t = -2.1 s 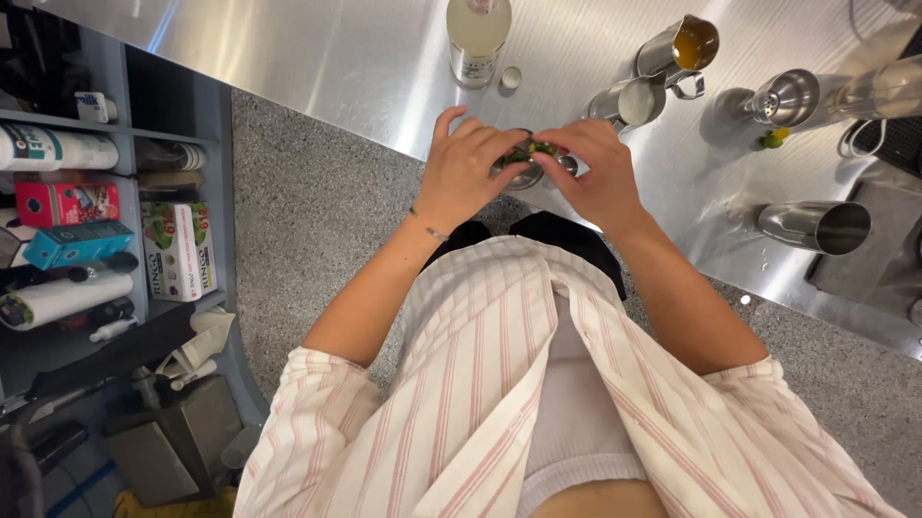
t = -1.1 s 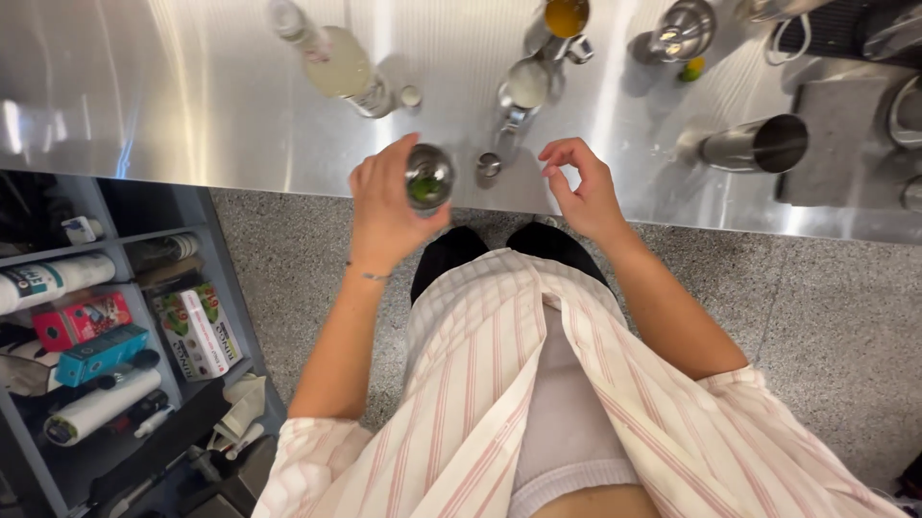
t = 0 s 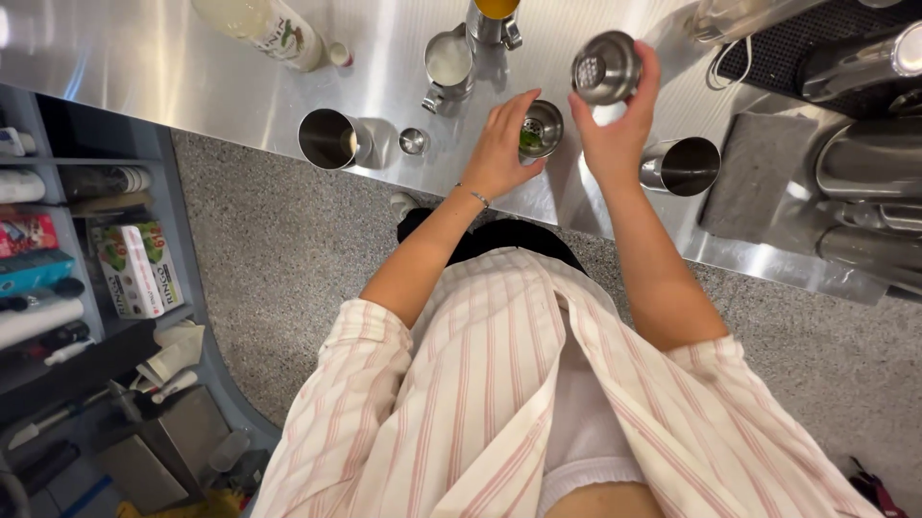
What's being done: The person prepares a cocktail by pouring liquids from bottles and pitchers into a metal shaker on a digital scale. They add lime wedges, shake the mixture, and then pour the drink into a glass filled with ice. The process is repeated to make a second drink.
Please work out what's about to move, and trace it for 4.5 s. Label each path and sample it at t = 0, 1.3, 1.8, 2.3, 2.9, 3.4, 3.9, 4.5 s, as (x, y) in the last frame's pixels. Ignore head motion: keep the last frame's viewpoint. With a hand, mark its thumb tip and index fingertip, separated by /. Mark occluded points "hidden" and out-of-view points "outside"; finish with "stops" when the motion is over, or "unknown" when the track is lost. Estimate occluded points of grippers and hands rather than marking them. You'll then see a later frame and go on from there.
steel shaker tin: (337, 140) (337, 140) (291, 186) (148, 67) (134, 5) (204, 29) (305, 57) (210, 37)
steel shaker strainer top: (536, 129) (551, 162) stops
steel shaker strainer top: (605, 69) (369, 112) (387, 109) stops
green leaves: (530, 141) (487, 176) stops
black digital scale: hidden hidden hidden hidden outside outside (296, 63) (260, 60)
left hand: (542, 162)/(536, 90) (248, 159)/(226, 115) (189, 104)/(148, 52) (81, 21)/outside outside outside (288, 101)/(206, 13) (298, 185)/(273, 136)
right hand: (571, 99)/(640, 43) (396, 146)/(381, 92) (279, 217)/(238, 154) (115, 97)/(33, 6) (48, 22)/outside (106, 43)/outside (235, 88)/outside (245, 131)/(236, 43)

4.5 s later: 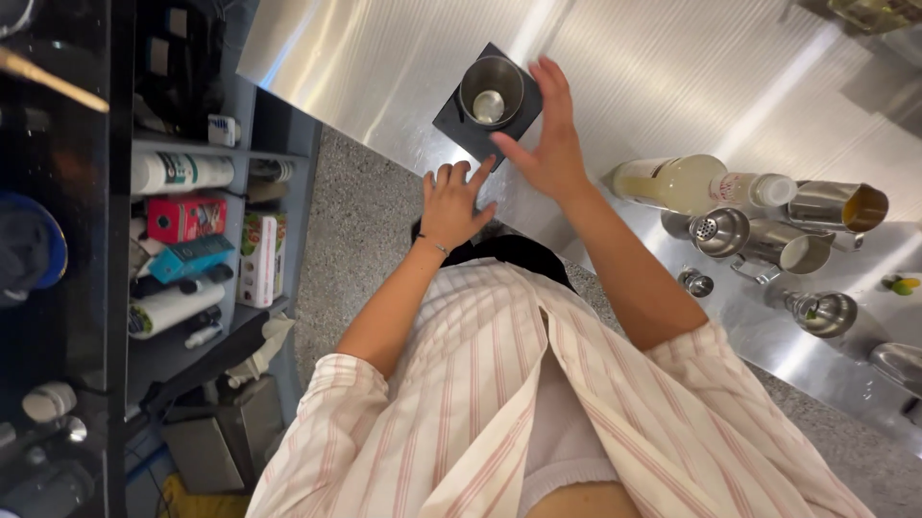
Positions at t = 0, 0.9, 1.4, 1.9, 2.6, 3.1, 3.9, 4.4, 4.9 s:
glass Monin syrup bottle: (689, 184) (624, 160) (606, 140) (600, 131) (584, 134) (577, 142) (575, 134) stops
left hand: (492, 207)/(490, 158) (621, 214)/(629, 124) (638, 173)/(628, 121) (564, 176)/(550, 110) (448, 160)/(454, 88) (464, 173)/(472, 98) stops
right hand: (490, 148)/(532, 70) (648, 213)/(685, 186) (599, 199)/(651, 145) (554, 169)/(577, 120) (514, 149)/(546, 93) (525, 153)/(544, 100) (540, 149)/(548, 91) stops

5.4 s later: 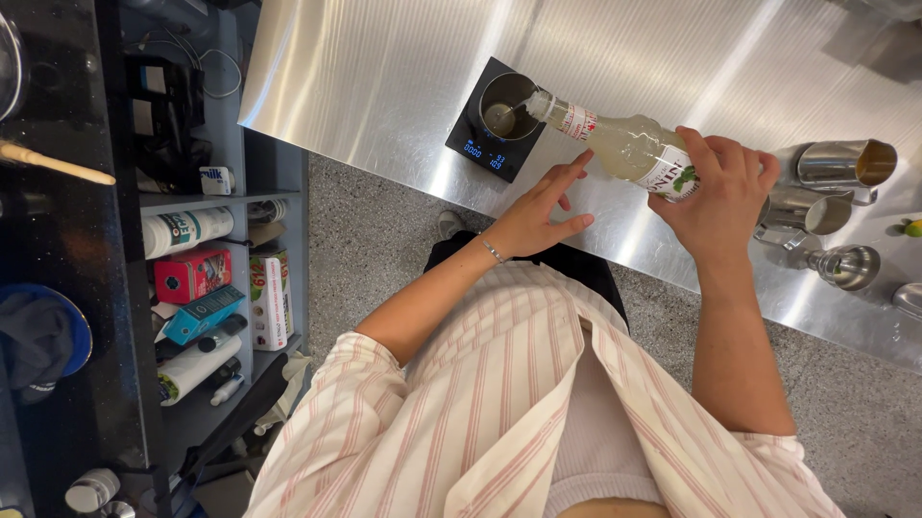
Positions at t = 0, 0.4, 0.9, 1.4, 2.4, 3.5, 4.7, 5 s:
glass Monin syrup bottle: (628, 148) (627, 149) (626, 146) (623, 143) (631, 86) (622, 99) stops
left hand: (591, 224)/(588, 149) (592, 223)/(589, 150) (590, 223)/(586, 147) (589, 219)/(584, 143) (481, 208)/(472, 155) (553, 165)/(600, 171) (872, 386)/(861, 377) outside
right hand: (660, 196)/(680, 142) (660, 194)/(679, 141) (654, 192)/(677, 137) (642, 188)/(670, 135) (572, 113)/(605, 78) (623, 202)/(663, 168) outside outside

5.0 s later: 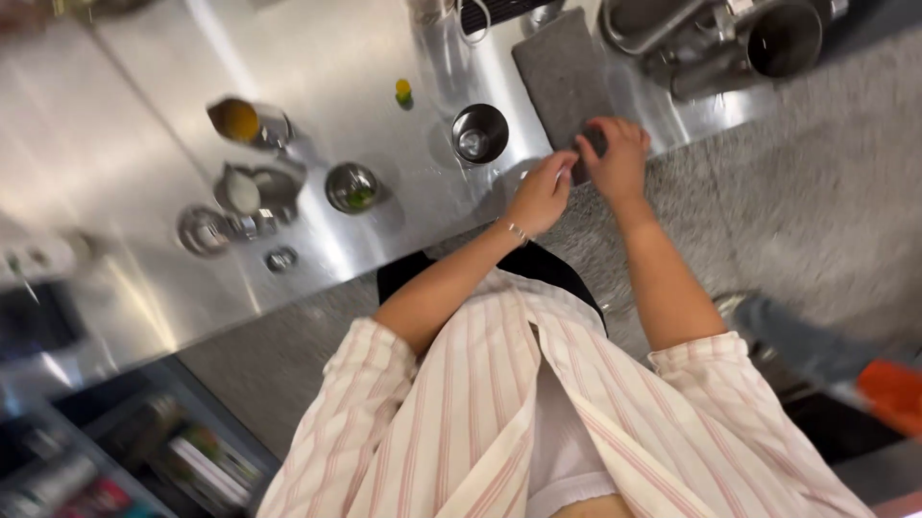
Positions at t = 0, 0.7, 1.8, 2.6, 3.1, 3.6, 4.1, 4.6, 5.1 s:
steel pitcher of orange juice: (248, 122) hidden hidden (259, 96) (198, 159) (103, 331) (46, 368) (46, 368) (121, 323)
steel pitcher of whitish liquid: (252, 191) (252, 191) (252, 191) (321, 137) (234, 275) (90, 411) (84, 410) (74, 404) (35, 391)
left hand: (567, 173)/(573, 158) (577, 148)/(562, 98) (188, 327)/(224, 259) (333, 173)/(342, 178) (212, 320)/(228, 316) (84, 444)/(100, 450) (78, 440)/(93, 445) (65, 437)/(79, 442) (22, 424)/(35, 437)
right hand: (577, 140)/(588, 124) (564, 128)/(570, 108) (330, 244)/(329, 235) (310, 97)/(321, 101) (296, 111)/(310, 124) (192, 272)/(202, 281) (150, 307)/(151, 292) (125, 401)/(95, 370) (177, 319)/(180, 313)

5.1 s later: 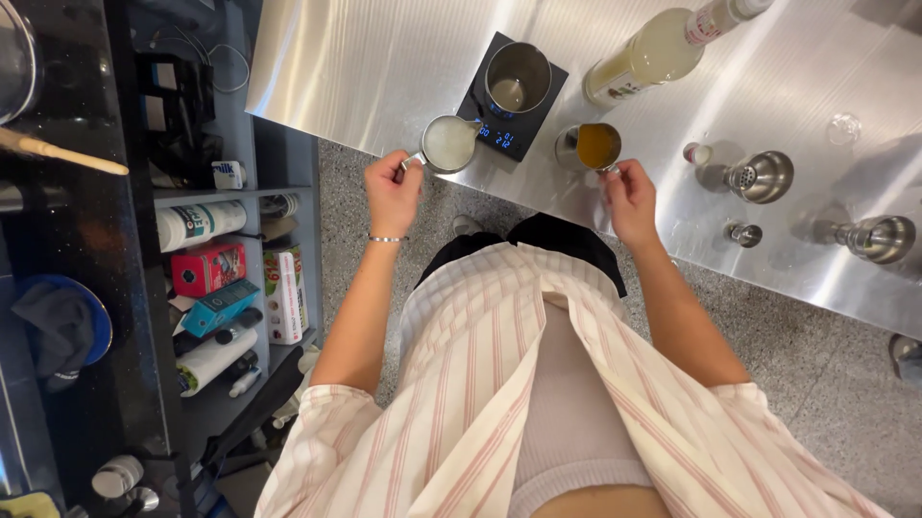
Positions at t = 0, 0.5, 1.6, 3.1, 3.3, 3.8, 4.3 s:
steel pitcher of orange juice: (591, 147) (647, 123) (647, 112) (660, 106) (655, 107) (640, 93) (658, 92)
steel pitcher of whitish liquid: (449, 144) (508, 119) (521, 131) (524, 136) (525, 133) (528, 131) (527, 115)
left hand: (419, 163)/(413, 183) (470, 124)/(444, 157) (483, 132)/(464, 163) (488, 137)/(469, 167) (488, 136)/(470, 166) (491, 133)/(471, 166) (491, 113)/(467, 149)
right hand: (607, 178)/(610, 175) (675, 148)/(670, 155) (668, 105)/(682, 117) (673, 102)/(694, 104) (668, 102)/(689, 103) (679, 87)/(680, 101) (734, 97)/(710, 121)

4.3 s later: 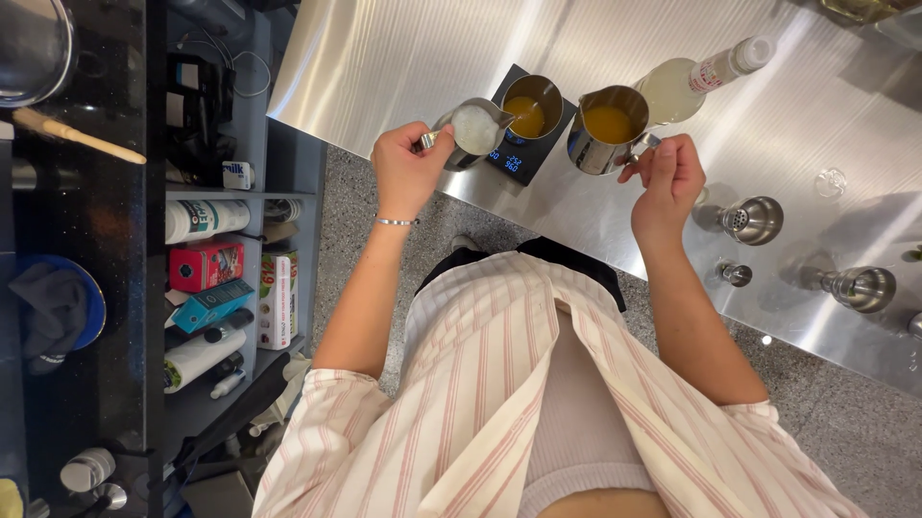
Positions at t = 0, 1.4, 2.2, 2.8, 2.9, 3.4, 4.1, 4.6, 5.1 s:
steel pitcher of orange juice: (608, 128) (587, 160) stops
steel pitcher of whitish liquid: (471, 132) (468, 115) (467, 91) (473, 86) (473, 84) (474, 81) stops
left hand: (450, 129)/(425, 160) (451, 104)/(422, 135) (458, 78)/(431, 101) (465, 72)/(436, 94) (465, 71)/(436, 93) (465, 64)/(436, 89) (456, 59)/(419, 92) (461, 57)/(427, 87) (465, 56)/(430, 85)
right hand: (673, 141)/(654, 161) (526, 214)/(525, 167) (530, 227)/(527, 199) stops

